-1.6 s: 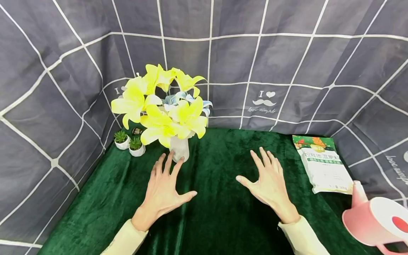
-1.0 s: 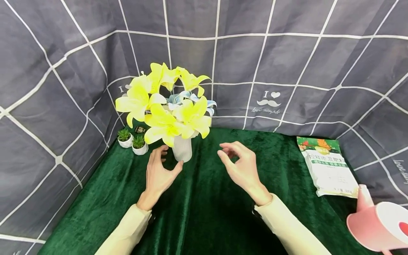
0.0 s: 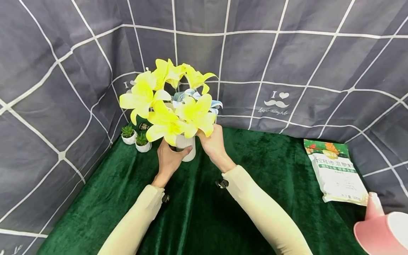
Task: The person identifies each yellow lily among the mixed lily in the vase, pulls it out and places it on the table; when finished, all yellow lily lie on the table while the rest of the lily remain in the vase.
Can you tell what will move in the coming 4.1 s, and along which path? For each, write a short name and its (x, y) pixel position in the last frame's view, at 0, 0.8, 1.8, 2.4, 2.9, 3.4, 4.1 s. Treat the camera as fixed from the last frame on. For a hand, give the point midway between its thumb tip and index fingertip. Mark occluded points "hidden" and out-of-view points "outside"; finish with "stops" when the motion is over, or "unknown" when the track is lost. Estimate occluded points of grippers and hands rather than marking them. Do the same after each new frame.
yellow lily: (197, 116) (201, 113) (213, 105) (212, 107) (215, 106) (216, 109) (232, 108)
right hand: (195, 125) (198, 120) (204, 111) (209, 111) (211, 110) (211, 112) (214, 113)

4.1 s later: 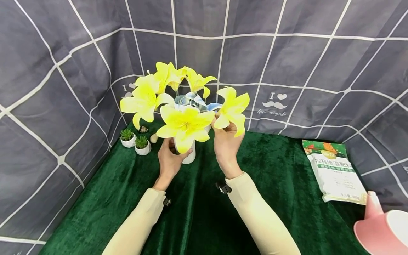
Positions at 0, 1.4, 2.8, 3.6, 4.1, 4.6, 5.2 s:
yellow lily: (231, 110) (237, 116) (312, 112) (300, 119) (291, 136) (288, 140) (286, 140)
right hand: (214, 114) (210, 118) (272, 113) (297, 137) (293, 152) (290, 157) (290, 157)

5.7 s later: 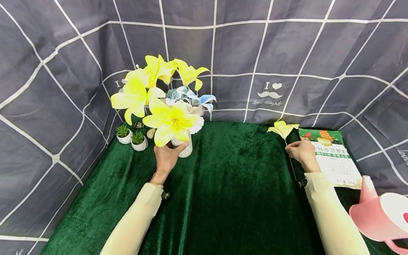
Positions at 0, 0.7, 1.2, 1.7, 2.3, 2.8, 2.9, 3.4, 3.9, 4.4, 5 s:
yellow lily: (171, 122) (171, 122) (171, 122) (171, 122) (157, 126) (156, 127) (157, 128) (160, 125) (167, 122) (173, 116) (171, 114)
right hand: (289, 148) (287, 143) (238, 130) (188, 119) (172, 123) (173, 126) (172, 125) (172, 123) (176, 120) (174, 119) (178, 118)

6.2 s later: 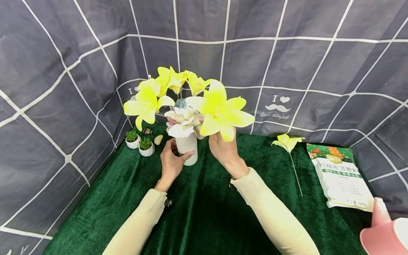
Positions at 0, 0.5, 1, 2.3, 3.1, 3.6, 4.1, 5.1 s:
yellow lily: (220, 113) (226, 121) hidden (270, 130) (264, 140) (267, 140) (267, 134) (267, 134)

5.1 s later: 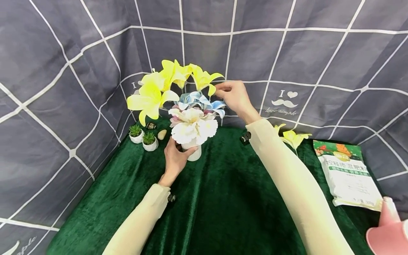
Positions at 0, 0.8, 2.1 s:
yellow lily: (204, 79) (202, 79) (218, 66)
right hand: (215, 90) (197, 97) (208, 85)

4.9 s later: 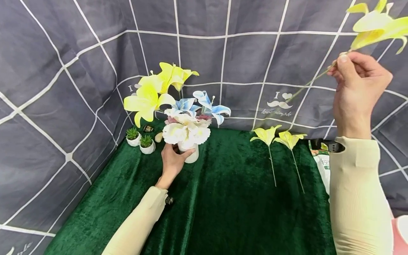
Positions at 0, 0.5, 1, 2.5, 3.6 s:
yellow lily: (377, 28) (273, 88) (246, 117) (246, 130) hidden
right hand: (338, 57) (275, 107) (251, 131) (255, 137) (189, 89)

